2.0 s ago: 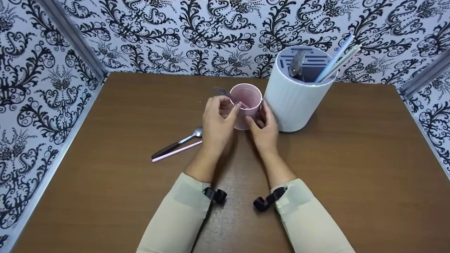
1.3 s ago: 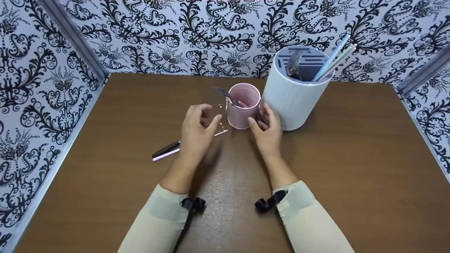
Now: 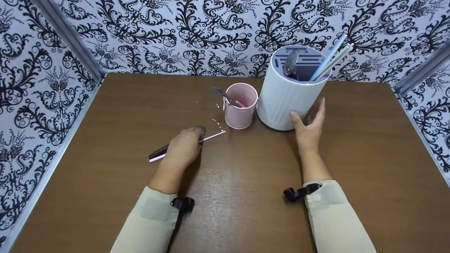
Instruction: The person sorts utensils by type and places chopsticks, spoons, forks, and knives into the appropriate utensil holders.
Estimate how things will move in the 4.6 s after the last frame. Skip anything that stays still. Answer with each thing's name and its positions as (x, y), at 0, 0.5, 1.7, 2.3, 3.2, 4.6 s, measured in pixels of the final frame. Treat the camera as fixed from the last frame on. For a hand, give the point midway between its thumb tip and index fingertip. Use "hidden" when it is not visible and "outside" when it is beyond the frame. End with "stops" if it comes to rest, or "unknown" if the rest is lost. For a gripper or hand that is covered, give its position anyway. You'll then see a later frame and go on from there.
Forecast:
pink chopstick: (187, 146) (189, 147) (203, 148) (228, 143) (280, 82) (326, 57)
left hand: (202, 145) (195, 148) (204, 147) (232, 141) (280, 85) (327, 57)

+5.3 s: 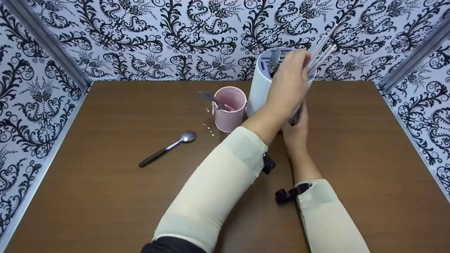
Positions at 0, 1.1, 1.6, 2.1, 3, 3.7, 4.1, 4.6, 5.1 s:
pink chopstick: (314, 56) (311, 70) stops
left hand: (311, 65) (306, 71) (300, 75) (273, 86) (219, 113) (196, 113) (189, 122) (180, 138) (176, 144)

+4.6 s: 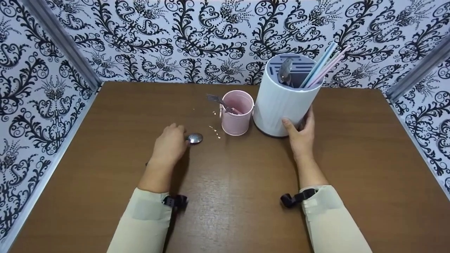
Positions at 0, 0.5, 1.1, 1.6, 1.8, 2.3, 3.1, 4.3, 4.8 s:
metal spoon with dark wooden handle: (174, 150) (176, 148) (178, 145) (178, 143) (181, 141) (189, 134) (228, 91) (286, 72) (285, 73)
left hand: (187, 140) (183, 145) (183, 145) (186, 144) (188, 143) (202, 134) (246, 88) (302, 65) (298, 69)

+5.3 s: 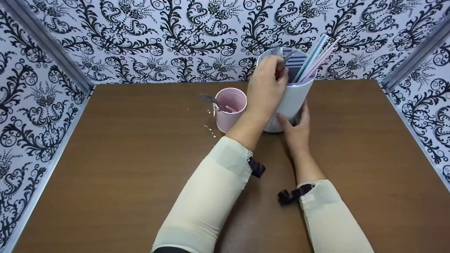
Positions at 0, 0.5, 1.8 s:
metal spoon with dark wooden handle: (276, 71) (279, 75) (287, 80)
left hand: (287, 69) (289, 67) (273, 86)

